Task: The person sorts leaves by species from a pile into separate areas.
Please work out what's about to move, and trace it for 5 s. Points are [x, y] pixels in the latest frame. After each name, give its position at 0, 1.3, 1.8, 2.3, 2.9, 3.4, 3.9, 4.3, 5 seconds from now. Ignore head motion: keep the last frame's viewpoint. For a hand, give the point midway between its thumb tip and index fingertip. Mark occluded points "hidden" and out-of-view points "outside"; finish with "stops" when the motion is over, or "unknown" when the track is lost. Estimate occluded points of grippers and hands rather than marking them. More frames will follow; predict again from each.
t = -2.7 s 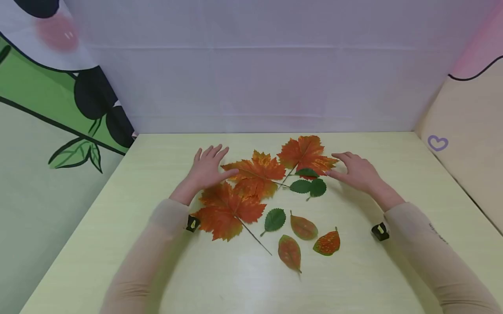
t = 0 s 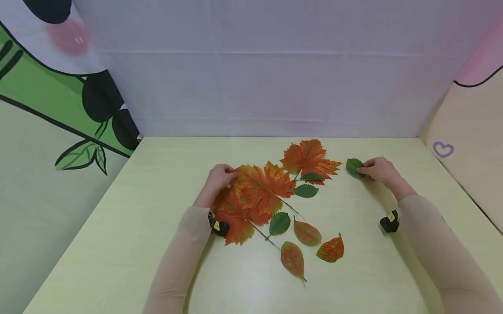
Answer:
small green leaf: [354, 167] [385, 149] stops
small curled green leaf: [312, 177] [312, 177] [312, 177] [312, 177] [312, 177] [312, 177] [312, 177] [304, 173] [306, 165]
right hand: [351, 171] [383, 152] [386, 154] [385, 154] [357, 159] [321, 176] [311, 180] [306, 171] [304, 171]

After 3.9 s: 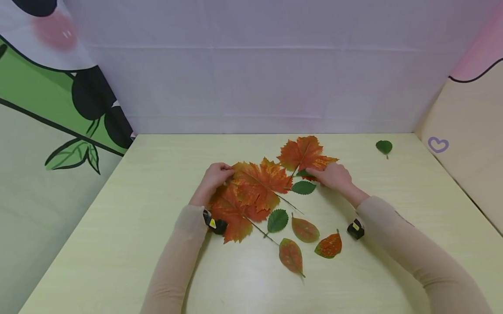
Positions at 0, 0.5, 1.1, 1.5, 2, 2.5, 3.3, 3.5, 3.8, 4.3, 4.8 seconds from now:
small curled green leaf: [305, 174] [301, 170] [303, 162] [302, 161] [318, 150] [336, 146] [354, 144] [358, 143] stops
right hand: [308, 177] [302, 168] [301, 168] [298, 169] [314, 155] [333, 149] [352, 148] [356, 148] [360, 147] [360, 147] [355, 145]

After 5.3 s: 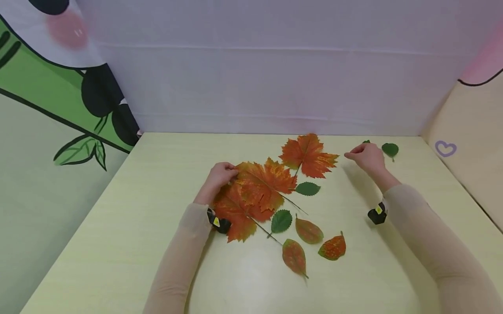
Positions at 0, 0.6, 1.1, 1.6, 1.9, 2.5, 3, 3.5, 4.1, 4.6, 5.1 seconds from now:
small green leaf: [308, 188] [308, 188] [304, 190] [306, 191] [312, 192] [330, 184] [342, 174] [350, 163] [355, 151] [358, 148] [360, 148]
right hand: [340, 156] [304, 181] [294, 188] [297, 193] [304, 195] [326, 188] [338, 176] [350, 164] [354, 154] [357, 150] unknown

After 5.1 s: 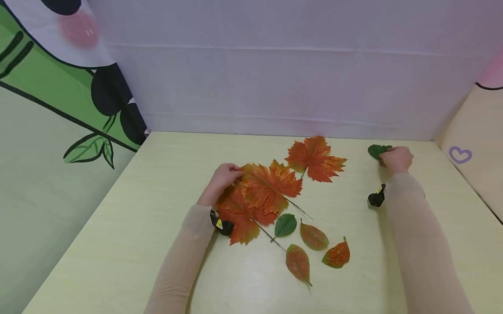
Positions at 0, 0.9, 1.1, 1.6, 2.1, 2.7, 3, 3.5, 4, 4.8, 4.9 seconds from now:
small green leaf: [285, 225] [285, 225] [285, 225] [285, 225] [285, 225] [285, 226] [285, 217] [302, 192] [322, 176] [344, 160] [349, 157]

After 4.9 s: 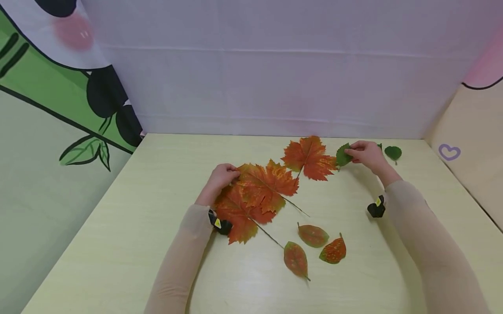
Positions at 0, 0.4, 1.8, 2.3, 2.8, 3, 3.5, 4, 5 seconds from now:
small green leaf: [343, 155] [354, 150] stops
small red-orange speckled leaf: [333, 251] [333, 251] [333, 251] [333, 251] [333, 251] [333, 251] [333, 251] [335, 254] [360, 210]
right hand: [339, 150] [348, 142] [354, 148] [344, 159] [331, 188] [326, 202] [322, 237] [326, 241] [358, 203]

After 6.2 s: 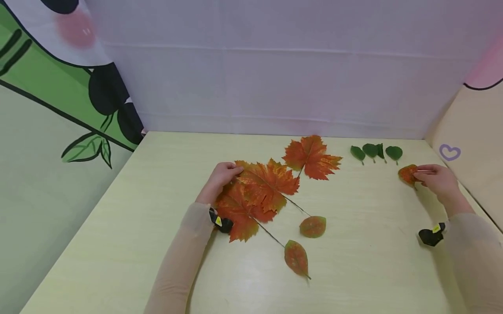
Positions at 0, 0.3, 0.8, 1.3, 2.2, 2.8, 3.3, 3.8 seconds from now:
small oval orange-green leaf: [313, 227] [313, 227] [313, 227] [313, 227] [314, 230] [315, 235] [341, 216] [363, 200]
right hand: [404, 171] [405, 171] [401, 173] [352, 190] [300, 219] [303, 227] [323, 209] [353, 190]

